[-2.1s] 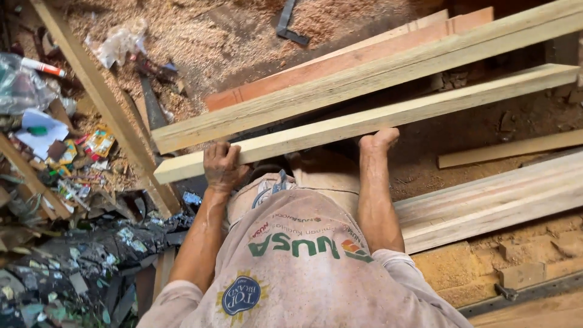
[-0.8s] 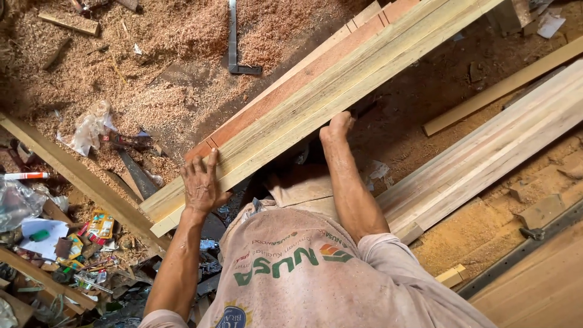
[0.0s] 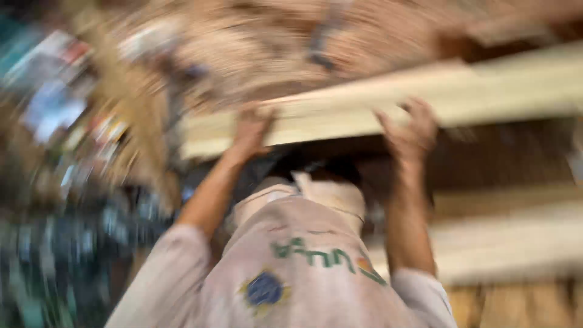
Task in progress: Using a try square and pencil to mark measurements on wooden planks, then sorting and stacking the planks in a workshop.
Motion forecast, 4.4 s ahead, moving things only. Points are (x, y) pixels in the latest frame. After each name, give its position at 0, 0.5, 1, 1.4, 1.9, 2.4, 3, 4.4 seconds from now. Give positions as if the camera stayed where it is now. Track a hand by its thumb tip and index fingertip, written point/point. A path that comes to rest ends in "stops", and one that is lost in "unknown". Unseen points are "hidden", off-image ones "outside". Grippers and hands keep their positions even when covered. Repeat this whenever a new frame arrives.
long pale wooden plank: (369, 121) (335, 129) (358, 126) (369, 126) (392, 125) (378, 127) (316, 137) (318, 123)
metal try square: (323, 38) (323, 38) (323, 38) (323, 38) (323, 38) (323, 38) (323, 38) (257, 38)
black pencil: hidden hidden hidden hidden outside (493, 120) (370, 107) hidden
left hand: (268, 148)/(273, 106) (198, 135)/(178, 131) (200, 132)/(189, 130) (199, 129)/(190, 128) (200, 129)/(192, 137) (195, 133)/(193, 140) (175, 137)/(192, 116) (204, 155)/(194, 149)
right hand: (377, 110)/(401, 102) (436, 94)/(454, 102) unknown

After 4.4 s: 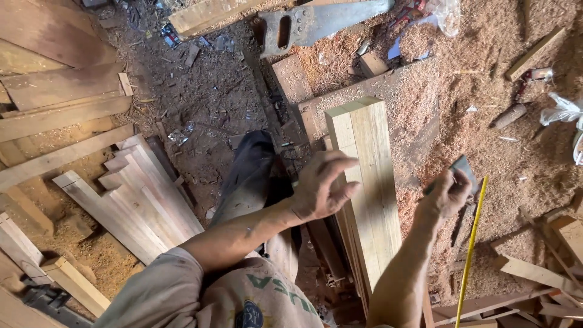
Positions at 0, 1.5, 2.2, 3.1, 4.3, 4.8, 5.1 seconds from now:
metal try square: (458, 170) (376, 94) (374, 96) (382, 94) outside outside outside
black pencil: hidden (386, 177) (386, 175) (386, 175) hidden outside outside
left hand: (356, 182)/(357, 157) (332, 132)/(325, 142) (333, 133)/(327, 144) (335, 129)/(329, 140) outside outside outside
right hand: (445, 168)/(447, 173) (367, 170)/(392, 165) (353, 175)/(393, 160) (350, 173)/(394, 157) outside outside outside

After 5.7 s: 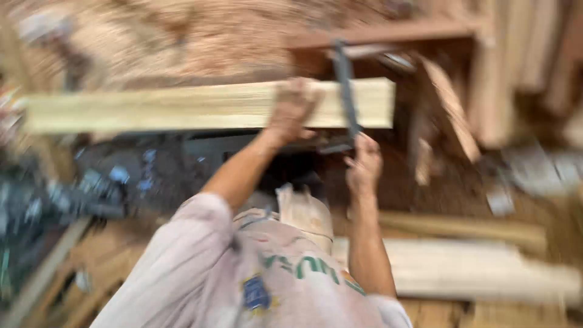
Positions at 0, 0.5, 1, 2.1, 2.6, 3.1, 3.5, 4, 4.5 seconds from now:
metal try square: (347, 98) (270, 91) (65, 108) (47, 97) (45, 96) (50, 96) (46, 96) outside (138, 137)
black pencil: (358, 149) (315, 132) (81, 123) (70, 90) (75, 91) (77, 91) (77, 91) hidden hidden
left hand: (312, 134)/(323, 92) (286, 153)/(279, 127) (68, 138)/(76, 134) (63, 125)/(70, 128) (60, 127)/(66, 128) (66, 127)/(71, 129) (63, 127)/(69, 129) outside (123, 177)/(116, 170)
right hand: (360, 137)/(361, 135) (301, 118)/(304, 119) (69, 124)/(76, 115) (61, 97)/(77, 85) (66, 98)/(81, 86) (70, 98)/(83, 87) (71, 98)/(82, 86) (1, 171)/(1, 150) (149, 166)/(154, 161)

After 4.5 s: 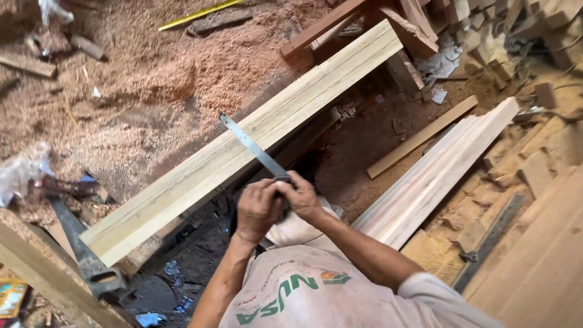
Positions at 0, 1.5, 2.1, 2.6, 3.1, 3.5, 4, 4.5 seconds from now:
metal try square: (261, 156) (397, 51) (412, 41) (397, 41) (369, 43) (372, 43) stops
black pencil: hidden (421, 86) (429, 81) (419, 75) (392, 78) (395, 74) stops
left hand: (281, 193)/(276, 187) (362, 83)/(344, 54) (394, 44)/(395, 50) (370, 65)/(363, 70) (397, 71)/(370, 34) (388, 72)/(373, 35) (392, 71)/(373, 35) (386, 73)/(372, 37)
right hand: (278, 183)/(277, 177) (414, 76)/(409, 73) (424, 67)/(421, 65) (412, 65)/(408, 64) (383, 68)/(379, 68) stops

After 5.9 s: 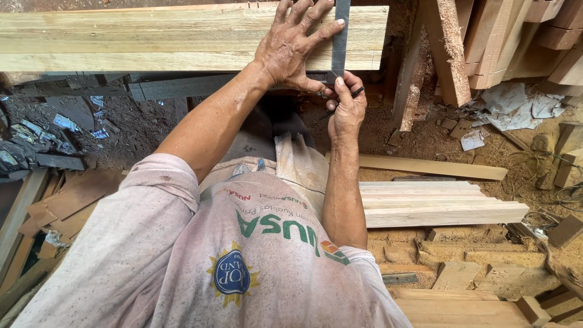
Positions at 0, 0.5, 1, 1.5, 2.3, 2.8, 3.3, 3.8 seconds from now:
black pencil: (346, 100) (347, 101) (346, 99) (369, 97) (350, 95) (351, 95) (392, 90) (369, 37)
right hand: (339, 79)/(341, 75) (338, 79)/(341, 74) (338, 79)/(342, 75) (352, 81)/(352, 79) (336, 77)/(340, 75) (337, 77)/(339, 75) (407, 77)/(389, 67) (365, 33)/(367, 21)

